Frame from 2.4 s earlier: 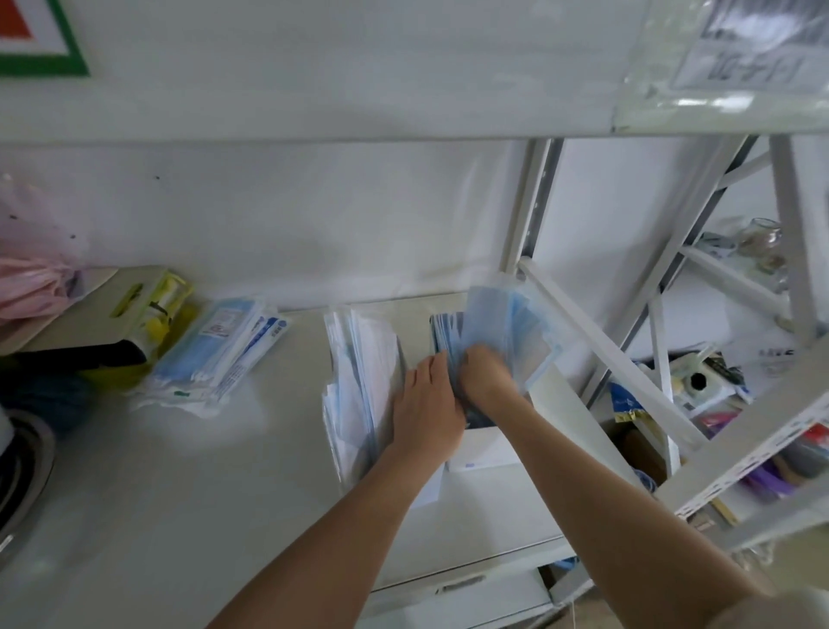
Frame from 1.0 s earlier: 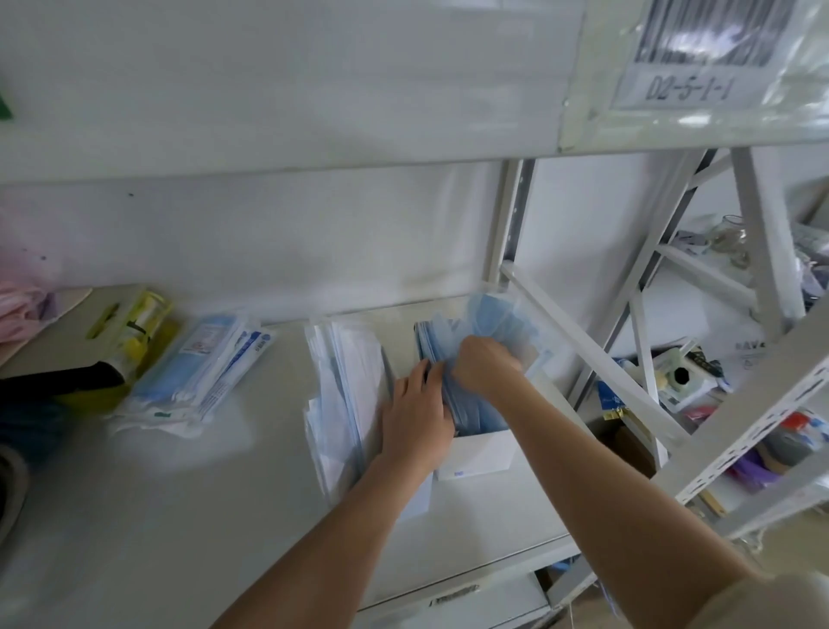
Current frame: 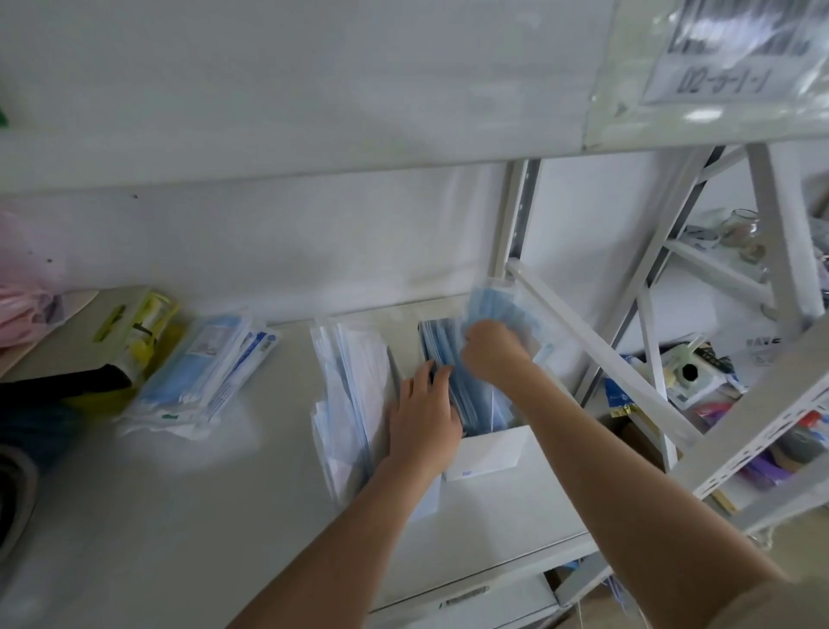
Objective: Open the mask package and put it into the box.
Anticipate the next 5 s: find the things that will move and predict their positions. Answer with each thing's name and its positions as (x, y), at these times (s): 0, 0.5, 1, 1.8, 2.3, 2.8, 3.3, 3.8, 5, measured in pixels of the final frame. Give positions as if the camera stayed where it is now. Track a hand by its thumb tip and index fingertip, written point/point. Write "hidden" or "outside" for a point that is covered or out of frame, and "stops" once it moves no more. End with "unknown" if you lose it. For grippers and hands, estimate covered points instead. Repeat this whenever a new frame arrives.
wrapped white face masks: hidden hidden hidden hidden (494, 331) (494, 331) (494, 331) hidden (509, 343)
wrapped blue face masks: (503, 324) (503, 328) (493, 331) (493, 317) (522, 349) (522, 349) (522, 349) (499, 341) hidden
left hand: (445, 399)/(445, 358) (446, 395)/(438, 358) (446, 397)/(436, 360) (440, 400)/(439, 360) (439, 400)/(440, 360) (450, 402)/(450, 349) (435, 402)/(442, 358) (435, 397)/(445, 359) (491, 390)/(463, 380)
right hand: (477, 343)/(475, 349) (455, 349)/(457, 327) (459, 364)/(459, 370) (490, 340)/(498, 289) (467, 362)/(470, 359) (457, 381)/(445, 389) (478, 393)/(473, 404) (512, 367)/(499, 370) (526, 368)/(539, 323)

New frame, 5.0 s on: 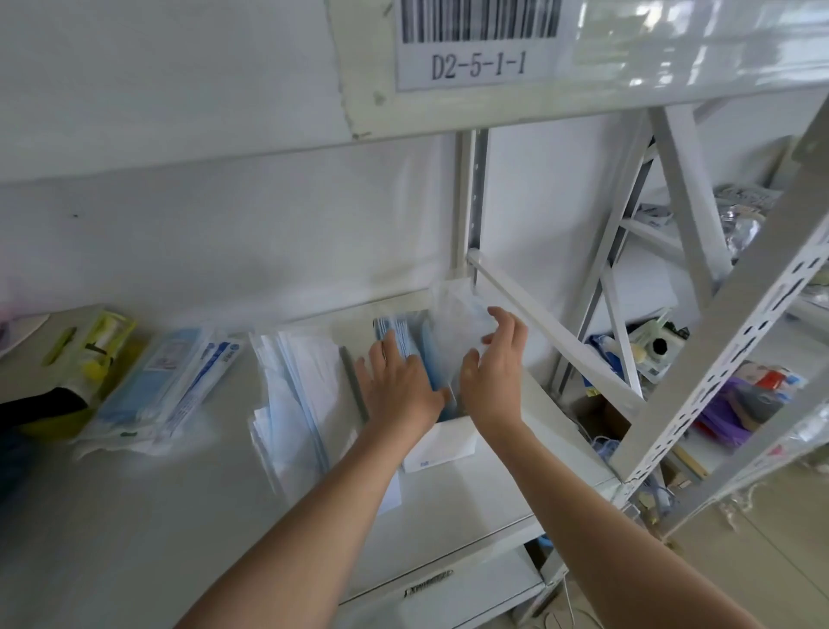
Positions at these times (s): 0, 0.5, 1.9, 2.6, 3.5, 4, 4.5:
wrapped white face masks: (456, 331) (403, 340) (317, 352) (340, 329) (314, 411) (316, 448) (311, 451)
bunch of wrapped blue face masks: hidden hidden hidden (358, 427) (359, 395) stops
left hand: (447, 379)/(421, 371) (395, 345)/(399, 365) (265, 306)/(264, 301) (355, 437)/(349, 416) (281, 442)/(287, 411) (286, 441)/(284, 409) (287, 444)/(280, 410)
right hand: (477, 354)/(486, 309) (457, 361)/(449, 347) (312, 359)/(305, 341) (351, 338)/(337, 336) (317, 399)/(324, 376) (297, 417)/(299, 429) (296, 424)/(284, 429)

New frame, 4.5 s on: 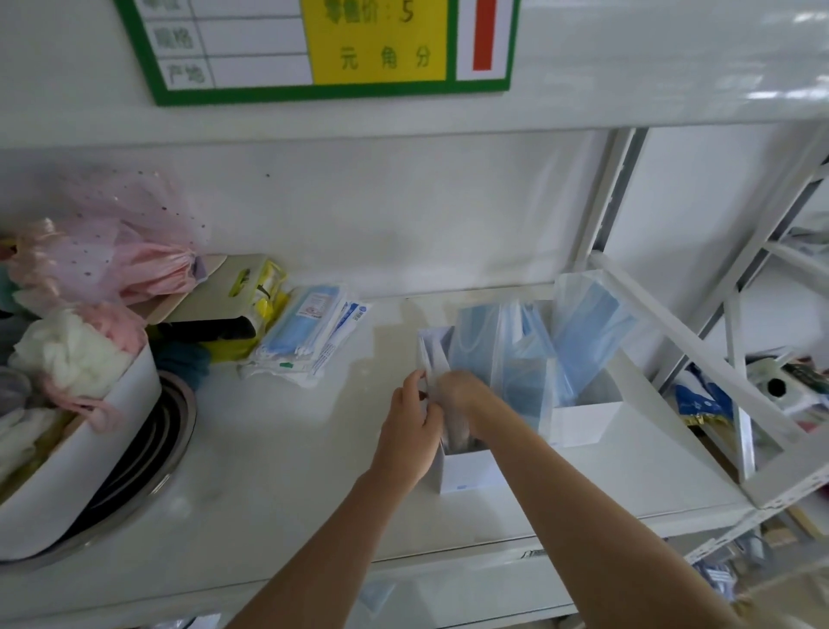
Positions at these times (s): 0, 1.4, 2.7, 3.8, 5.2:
wrapped white face masks: (447, 409) (445, 368) (441, 386) stops
wrapped blue face masks: (591, 332) (591, 332) (601, 309) (568, 365) (558, 361)
left hand: (430, 398)/(423, 367) (435, 361)/(433, 390) (564, 366)/(552, 351) (558, 328)/(560, 312) (553, 348)/(552, 331)
right hand: (435, 383)/(429, 384) (456, 353)/(450, 354) (614, 310)/(597, 315) (614, 309)/(609, 268) (560, 345)/(560, 354)

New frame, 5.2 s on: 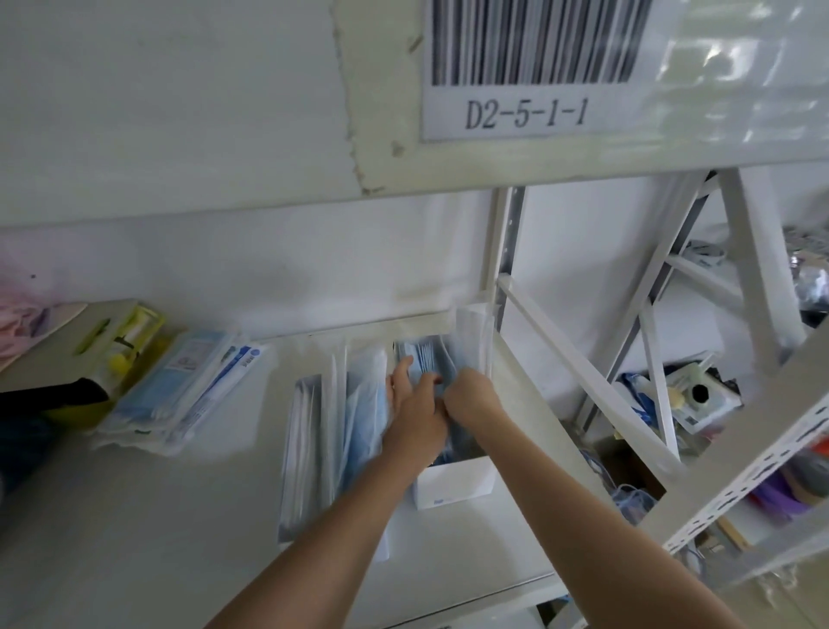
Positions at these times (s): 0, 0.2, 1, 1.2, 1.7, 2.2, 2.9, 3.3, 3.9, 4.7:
wrapped white face masks: (473, 344) (473, 344) (434, 364) (441, 349) (480, 346) (367, 361) (297, 418) (319, 463) (302, 469) (293, 469)
left hand: (438, 391)/(439, 371) (436, 392)/(443, 351) (429, 377)/(438, 371) (436, 367)/(442, 358) (434, 332)/(435, 344) (324, 348)/(346, 324) (308, 456)/(308, 428) (305, 455)/(312, 441) (308, 434)/(313, 451) (301, 448)/(323, 462)
right hand: (449, 386)/(453, 393) (444, 374)/(434, 394) (449, 366)/(440, 361) (425, 355)/(442, 337) (482, 329)/(462, 333) (370, 340)/(373, 339) (329, 414)/(328, 401) (317, 436)/(334, 430) (351, 422)/(356, 374) (312, 412)/(327, 424)

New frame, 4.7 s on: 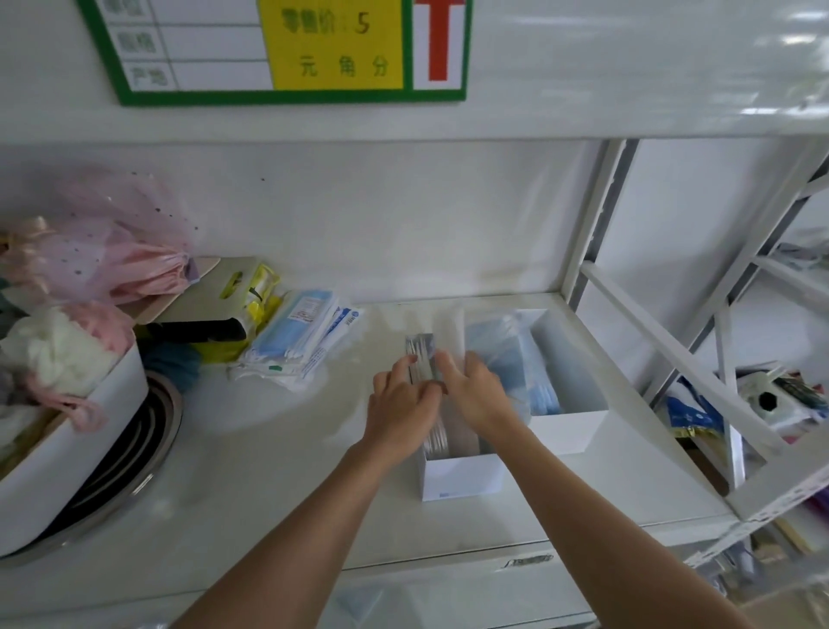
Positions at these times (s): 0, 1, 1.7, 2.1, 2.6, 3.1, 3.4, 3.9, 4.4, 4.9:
bunch of wrapped blue face masks: (496, 363) (489, 372) (561, 321) (609, 337) (598, 320) (598, 310) (568, 355) (554, 368) (547, 376) hidden
left hand: (434, 387)/(451, 402) (451, 371)/(457, 341) (544, 316)/(521, 322) (585, 335)/(583, 336) (548, 320)/(538, 328) (539, 363)/(529, 326) (555, 370)/(525, 326) (528, 364)/(515, 330) (537, 372)/(529, 331) (460, 339)/(470, 316)
right hand: (440, 360)/(446, 373) (504, 340)/(525, 312) (563, 307)/(559, 295) (608, 347)/(601, 334) (609, 326)/(592, 316) (607, 315)/(601, 307) (581, 354)/(583, 347) (560, 347)/(556, 344) (549, 354)/(548, 356) (489, 331)/(498, 322)

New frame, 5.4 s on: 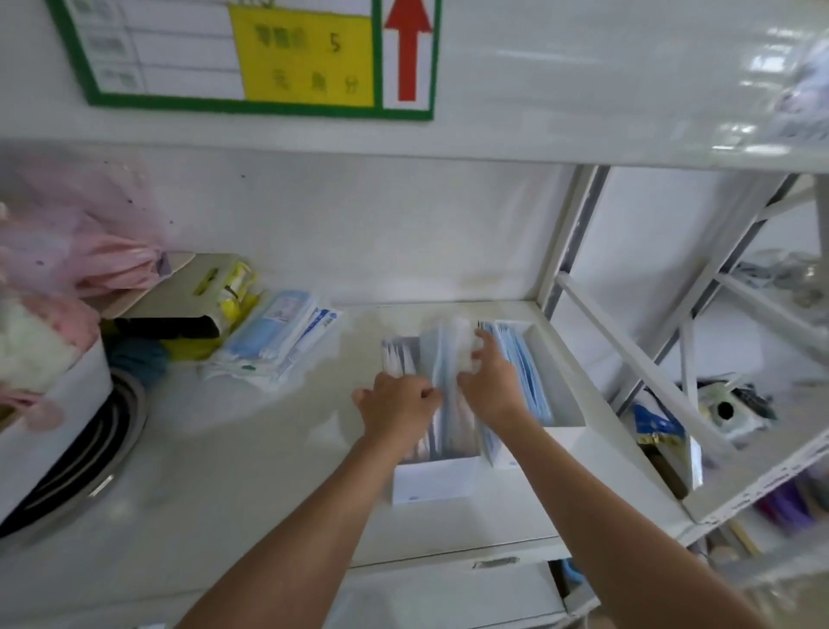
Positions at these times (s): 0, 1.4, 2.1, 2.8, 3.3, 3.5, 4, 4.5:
thin stack of wrapped blue face masks: (451, 383) (556, 374) (538, 371) (540, 367) (528, 375) (529, 372) (548, 366) (548, 366)
stack of wrapped white face masks: hidden (452, 379) (452, 379) (452, 379) (452, 379) (452, 379) (447, 386) (440, 394)
left hand: (430, 382)/(418, 409) (514, 370)/(504, 337) (509, 358)/(512, 361) (504, 360)/(509, 363) (513, 355)/(510, 345) (515, 357)/(511, 338) (423, 342)/(418, 326) (399, 400)/(400, 371)
right hand: (469, 374)/(473, 332) (559, 360)/(552, 353) (523, 353)/(524, 356) (540, 354)/(546, 359) (516, 367)/(520, 354) (516, 353)/(517, 342) (448, 357)/(463, 352) (448, 381)/(446, 372)

